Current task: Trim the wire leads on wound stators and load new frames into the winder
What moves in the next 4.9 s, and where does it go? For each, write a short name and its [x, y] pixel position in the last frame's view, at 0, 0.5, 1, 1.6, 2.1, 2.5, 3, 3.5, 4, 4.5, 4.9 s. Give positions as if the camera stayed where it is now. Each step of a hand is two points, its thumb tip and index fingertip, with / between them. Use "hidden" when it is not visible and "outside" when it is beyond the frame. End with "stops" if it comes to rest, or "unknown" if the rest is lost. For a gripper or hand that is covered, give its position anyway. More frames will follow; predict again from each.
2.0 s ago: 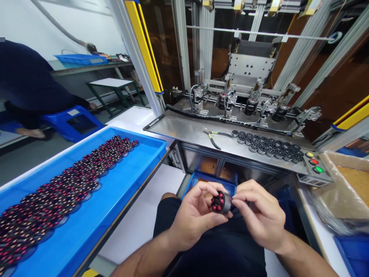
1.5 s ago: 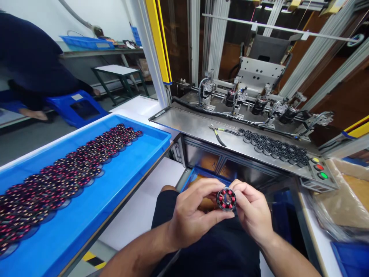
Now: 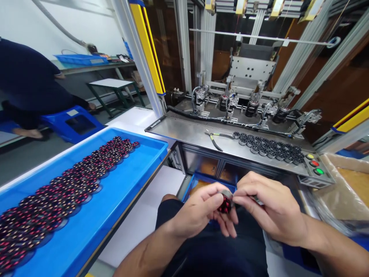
wound stator with red coils: [225, 203] [223, 204] [225, 204] [224, 193] [219, 182] [224, 190] [223, 194] [219, 193] [219, 199] [215, 196] [219, 196]
left hand: [222, 197]/[234, 203] [220, 188]/[240, 216] [221, 184]/[244, 217] [222, 201]/[225, 184] [219, 195]/[215, 178] [221, 209]/[218, 176] [228, 205]/[227, 183] [214, 197]/[225, 186] [215, 208]/[221, 195] [221, 209]/[219, 187] [223, 210]/[221, 189]
right hand: [237, 198]/[237, 203] [238, 195]/[237, 199] [239, 190]/[240, 198] [239, 186]/[239, 192] [224, 193]/[224, 206] [232, 197]/[216, 198] [238, 209]/[240, 187] [229, 200]/[227, 199] [232, 212]/[236, 196] [230, 225]/[233, 199] [233, 199]/[234, 203]

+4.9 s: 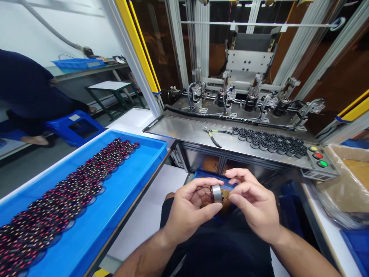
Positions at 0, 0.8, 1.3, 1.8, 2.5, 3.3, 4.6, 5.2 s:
wound stator with red coils: [216, 194] [196, 191] [185, 183] [197, 182] [206, 186] [204, 189] [208, 195] [210, 192]
green and black wire cutters: [212, 135] [212, 135] [213, 135] [227, 218] [225, 213] [226, 215] [225, 212] [239, 200]
left hand: [221, 208]/[218, 186] [199, 201]/[196, 183] [189, 191]/[185, 176] [202, 191]/[197, 175] [211, 195]/[207, 177] [204, 193]/[204, 185] [207, 204]/[209, 192] [209, 201]/[210, 186]
right hand: [232, 196]/[233, 201] [221, 150]/[223, 145] [212, 137]/[215, 134] [228, 240]/[222, 209] [228, 230]/[219, 200] [231, 228]/[220, 199] [229, 227]/[219, 198] [242, 219]/[235, 192]

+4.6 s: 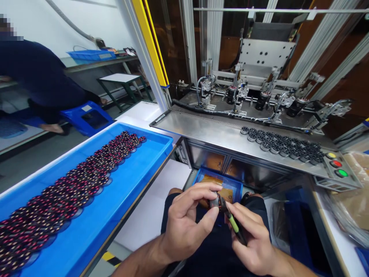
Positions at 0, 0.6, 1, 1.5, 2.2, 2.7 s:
wound stator with red coils: [214, 202] [217, 198] [216, 197] [216, 198] [215, 197] [202, 192]
green and black wire cutters: [232, 220] [248, 208] [246, 229] [240, 223] [244, 212] [247, 211]
left hand: [213, 210]/[216, 199] [214, 206]/[218, 192] [211, 203]/[218, 193] [213, 205]/[216, 195] [210, 204]/[215, 196] [201, 204]/[197, 174]
right hand: [235, 235]/[225, 205] [250, 229]/[243, 198] [259, 264]/[249, 219] [254, 261]/[238, 213] [252, 243]/[239, 205] [255, 237]/[243, 203]

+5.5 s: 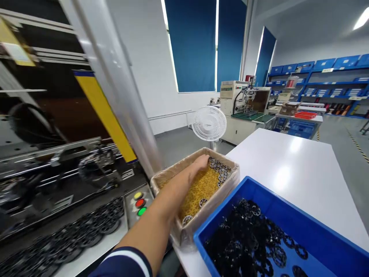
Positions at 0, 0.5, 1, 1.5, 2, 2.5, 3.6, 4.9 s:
steel stator core: hidden hidden [173, 263] hidden hidden outside outside hidden
left hand: [210, 164]/[209, 160] [209, 165]/[208, 162] outside/[182, 254] unknown

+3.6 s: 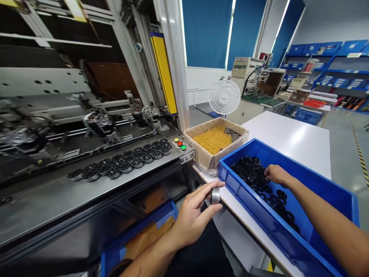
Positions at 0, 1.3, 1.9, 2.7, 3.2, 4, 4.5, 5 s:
steel stator core: [216, 195] [224, 203] [226, 208] [188, 202] [66, 180] [64, 180] stops
black plastic end frame: [210, 197] [220, 202] [221, 211] hidden hidden hidden hidden hidden
black plastic end frame: [266, 176] [230, 204] [233, 210] hidden hidden hidden [61, 177] [61, 177]
left hand: [219, 205]/[220, 182] [233, 221]/[229, 189] [227, 222]/[232, 191] [187, 212]/[194, 193] [66, 189]/[69, 183] [226, 136]/[225, 133] [228, 137]/[227, 135] [199, 188]/[199, 170]
right hand: [266, 179]/[265, 178] [235, 209]/[231, 199] [233, 218]/[228, 187] [238, 210]/[233, 190] [250, 172]/[249, 167] [262, 196]/[254, 193] unknown

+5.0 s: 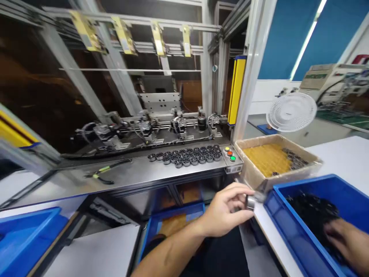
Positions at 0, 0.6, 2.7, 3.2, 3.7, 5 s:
steel stator core: [250, 202] [289, 265] [267, 236] [243, 218] [245, 218] [280, 260]
black plastic end frame: hidden [300, 273] [268, 243] [238, 221] [240, 218] [273, 256]
black plastic end frame: hidden hidden hidden hidden [340, 217] [290, 269]
left hand: [254, 215]/[256, 194] outside/[298, 254] [274, 246]/[271, 231] [256, 232]/[246, 204] [258, 237]/[256, 208] outside/[295, 252]
right hand: [321, 228]/[322, 233] outside unknown

